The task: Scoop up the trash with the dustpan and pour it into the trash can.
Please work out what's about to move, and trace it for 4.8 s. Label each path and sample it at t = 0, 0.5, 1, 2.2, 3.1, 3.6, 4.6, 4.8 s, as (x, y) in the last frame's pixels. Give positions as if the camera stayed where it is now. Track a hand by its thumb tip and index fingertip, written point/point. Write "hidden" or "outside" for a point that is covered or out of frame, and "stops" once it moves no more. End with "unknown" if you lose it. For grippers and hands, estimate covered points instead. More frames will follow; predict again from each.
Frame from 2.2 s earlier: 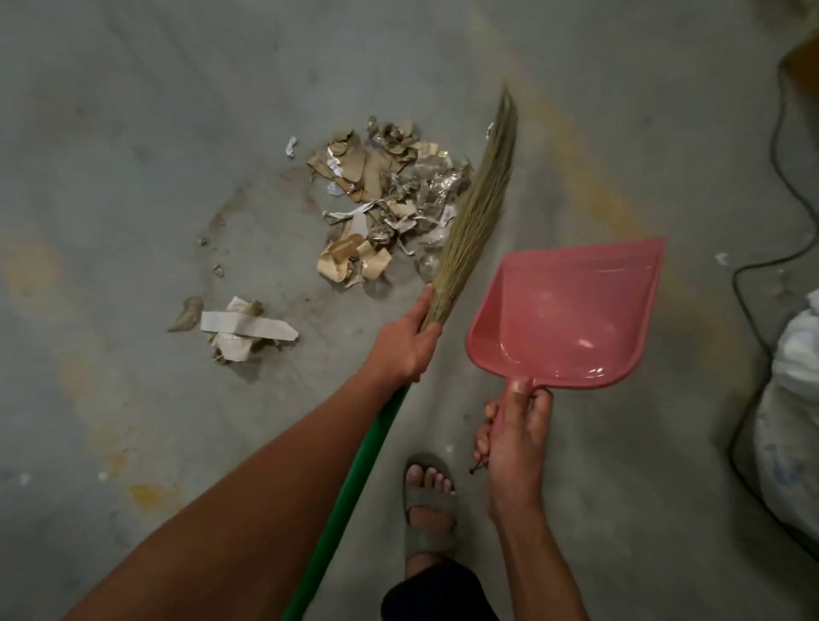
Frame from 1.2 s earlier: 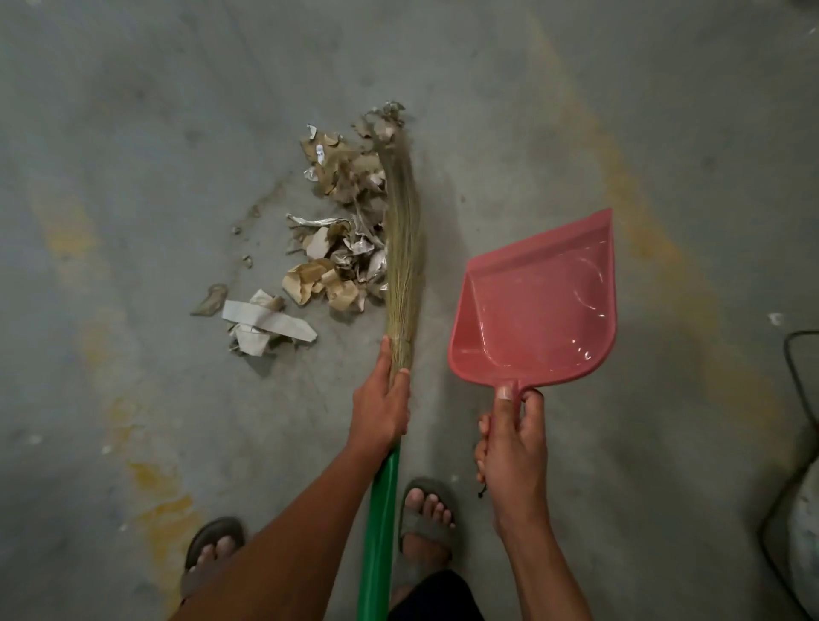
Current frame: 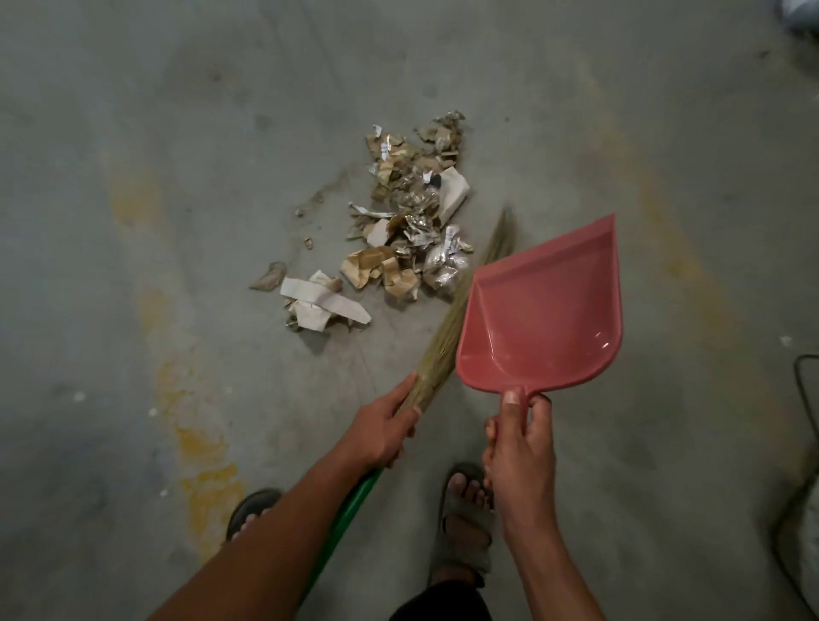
grass broom with green handle: (430, 374) (377, 372) (251, 396) (325, 280) (350, 368) (312, 315) (382, 242) (374, 296)
red plastic dustpan: (543, 318) (490, 345) (449, 333) (456, 287) (434, 344) (378, 389) (407, 289) (416, 295)
bunch of white and tan paper scraps: (320, 301) (320, 301) (320, 301) (367, 267) (359, 268) (361, 256) (389, 245) (391, 249)
left hand: (415, 407)/(412, 371) (367, 418)/(358, 374) (269, 418)/(239, 399) (320, 310)/(310, 285) (362, 418)/(336, 382) (315, 350)/(292, 309) (365, 276)/(365, 245) (352, 334)/(356, 299)
right hand: (514, 388)/(501, 402) (466, 416)/(457, 428) (439, 404)/(432, 422) (443, 352)/(434, 364) (422, 398)/(417, 413) (378, 424)/(363, 436) (405, 317)/(394, 325) (421, 327)/(410, 336)

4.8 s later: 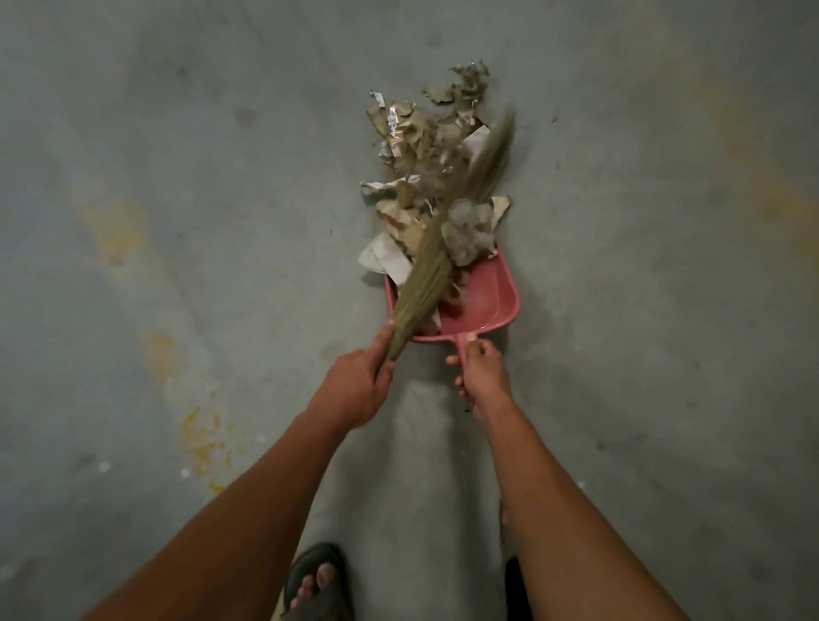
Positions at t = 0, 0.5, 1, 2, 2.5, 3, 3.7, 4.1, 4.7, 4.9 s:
grass broom with green handle: (412, 311) (432, 252) (416, 323) (369, 336) (379, 376) (607, 562) outside outside outside outside
red plastic dustpan: (461, 300) (482, 310) (491, 327) (495, 379) (577, 433) outside outside outside outside outside
bunch of white and tan paper scraps: (429, 253) (459, 284) (478, 313) (472, 360) (546, 391) (731, 530) outside outside outside outside
left hand: (392, 362)/(390, 317) (419, 293)/(414, 249) (389, 357)/(400, 312) (358, 374)/(355, 320) (363, 425)/(360, 357) (592, 614)/(583, 532) outside outside outside outside
right hand: (473, 338)/(460, 350) (497, 353)/(483, 364) (509, 362)/(496, 379) (526, 445)/(505, 452) (597, 547)/(566, 547) outside outside outside outside outside

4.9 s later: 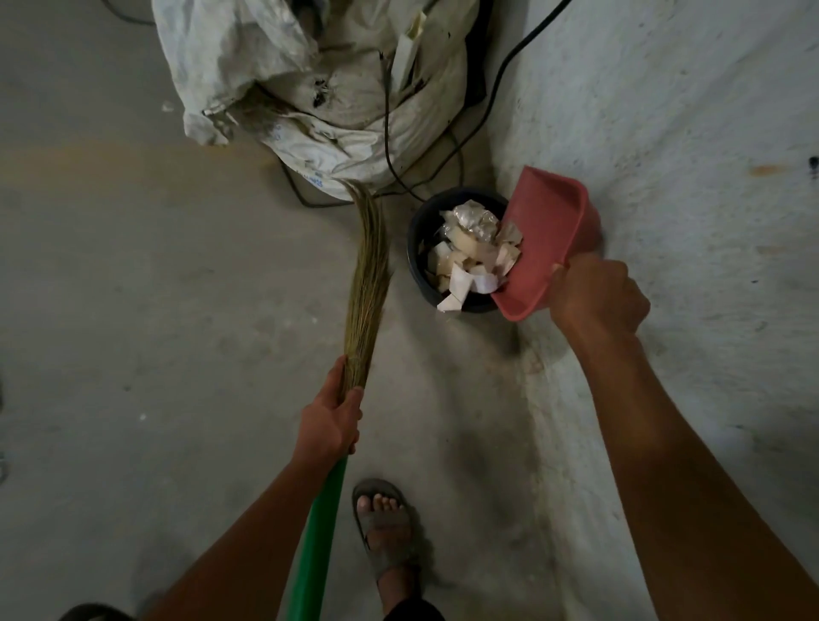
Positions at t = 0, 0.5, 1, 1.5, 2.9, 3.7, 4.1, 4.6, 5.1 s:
grass broom with green handle: (358, 353) (354, 359) (363, 360) (344, 361) outside outside outside outside outside
red plastic dustpan: (544, 243) (529, 223) (504, 225) (523, 237) outside outside outside outside outside
bunch of white and tan paper scraps: (471, 253) (452, 259) (452, 259) (452, 259) hidden hidden hidden hidden hidden
left hand: (356, 387)/(339, 355) (351, 391)/(334, 358) (361, 389)/(345, 359) (345, 393)/(325, 360) outside outside outside outside outside
right hand: (567, 265)/(583, 272) (553, 258)/(565, 254) (496, 284)/(512, 269) (512, 317)/(535, 299) outside/(2, 485) outside outside outside outside

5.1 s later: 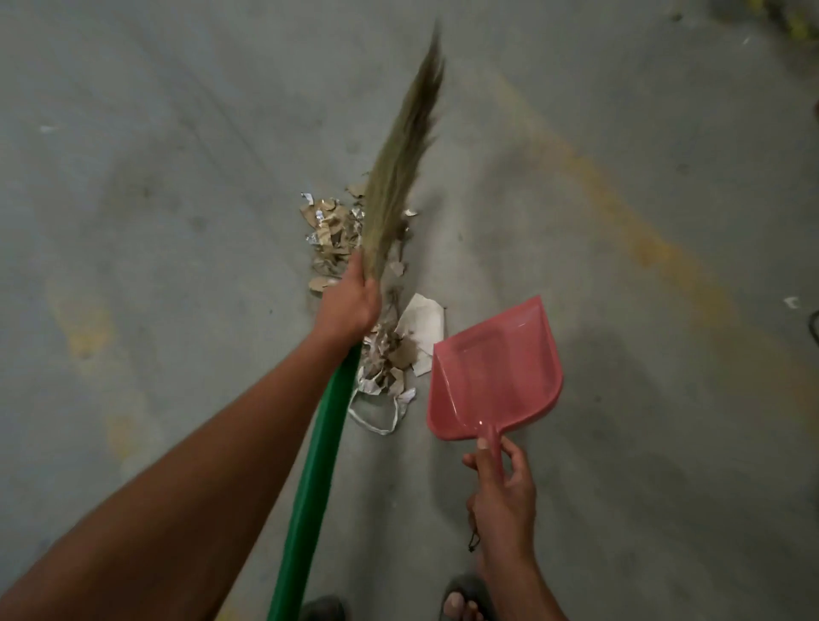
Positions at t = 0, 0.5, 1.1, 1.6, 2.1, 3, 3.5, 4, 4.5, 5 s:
grass broom with green handle: (375, 253) (340, 265) (291, 286) (288, 301) (305, 340) (257, 362) (293, 443) (267, 468) (278, 477) (271, 453)
red plastic dustpan: (495, 375) (490, 346) (483, 377) (481, 354) (468, 393) (447, 439) (436, 481) (448, 512) (368, 585) (359, 487)
pile of cardboard and plastic scraps: (358, 275) (369, 284) (378, 338) (375, 334) (375, 369) (372, 375) (387, 379) (403, 386) stops
left hand: (374, 275)/(361, 251) (316, 306)/(322, 283) (279, 327)/(271, 292) (260, 342)/(271, 313) (278, 388)/(282, 344) (244, 412)/(236, 378) (270, 494)/(270, 455) (259, 522)/(243, 485) (267, 531)/(254, 488) (260, 497)/(247, 459)
right hand: (486, 436)/(491, 435) (483, 404)/(488, 403) (473, 443)/(488, 435) (477, 413)/(489, 405) (460, 457)/(469, 451) (440, 511)/(449, 500) (431, 557)/(436, 547) (439, 586)/(447, 576) outside (355, 545)/(347, 551)

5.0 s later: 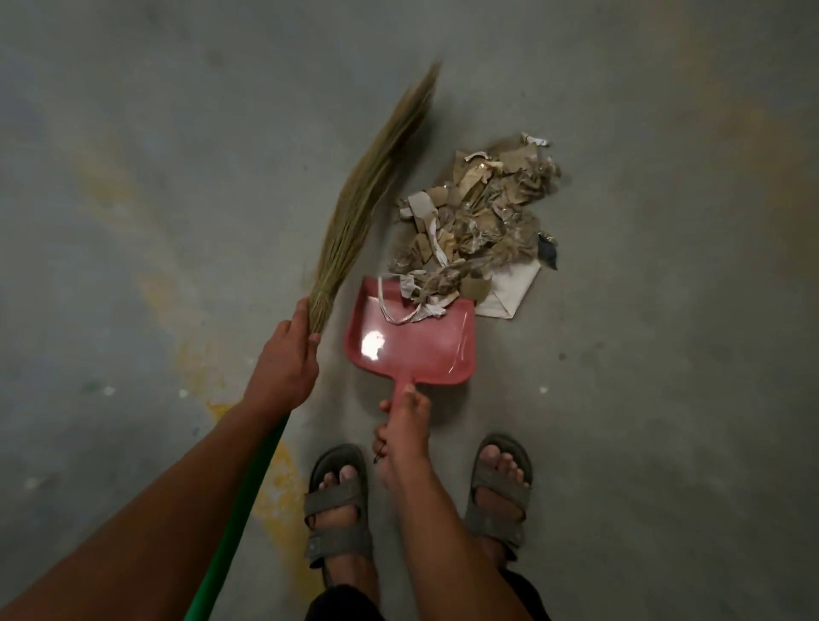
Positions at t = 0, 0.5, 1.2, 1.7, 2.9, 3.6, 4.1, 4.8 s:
grass broom with green handle: (324, 294) (395, 217) (412, 287) (449, 281) (466, 317) outside outside outside
red plastic dustpan: (412, 337) (478, 324) (492, 311) (490, 316) (595, 418) outside outside outside
pile of cardboard and plastic scraps: (471, 230) (496, 222) (509, 280) (509, 291) (614, 386) outside outside outside
left hand: (315, 335)/(299, 299) (381, 247)/(373, 211) (382, 322)/(388, 286) (426, 314)/(425, 282) (447, 347)/(437, 304) outside/(789, 609) outside outside
right hand: (409, 387)/(399, 394) (480, 377)/(467, 376) (498, 363)/(478, 370) (496, 371)/(477, 381) (614, 521)/(564, 519) outside outside outside

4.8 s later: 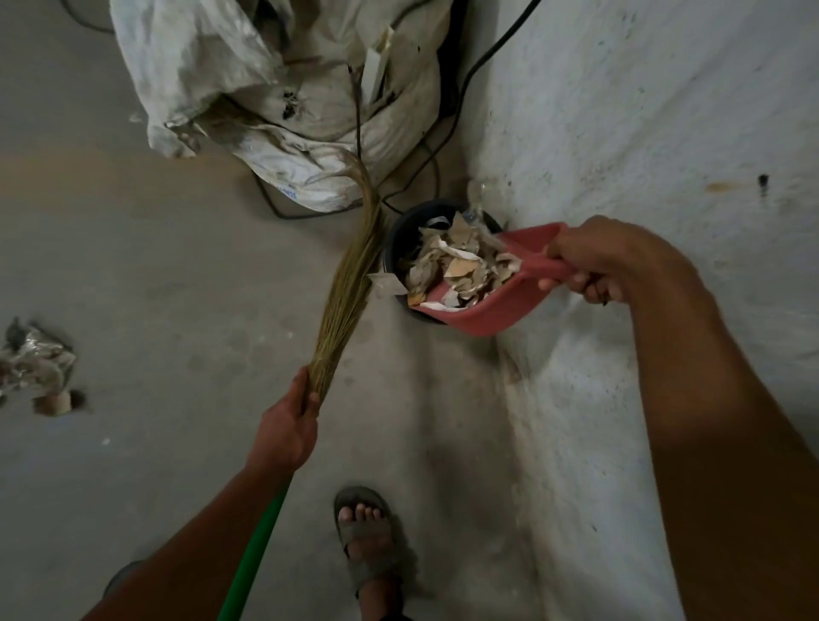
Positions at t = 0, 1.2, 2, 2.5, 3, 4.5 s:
grass broom with green handle: (325, 361) (311, 375) (319, 384) (327, 385) (317, 390) (327, 391)
red plastic dustpan: (493, 282) (504, 219) (467, 229) (466, 235) (510, 225) (454, 242)
pile of cardboard and plastic scraps: (454, 265) (422, 268) stops
left hand: (314, 394)/(303, 364) (300, 406)/(288, 378) (309, 409)/(300, 381) (317, 411)/(309, 382) (306, 420)/(298, 389) (318, 417)/(309, 388)
right hand: (555, 259)/(545, 276) (527, 233)/(552, 232) (464, 317)/(473, 302) (457, 317)/(469, 304) (484, 335)/(504, 317) (438, 321)/(456, 316)

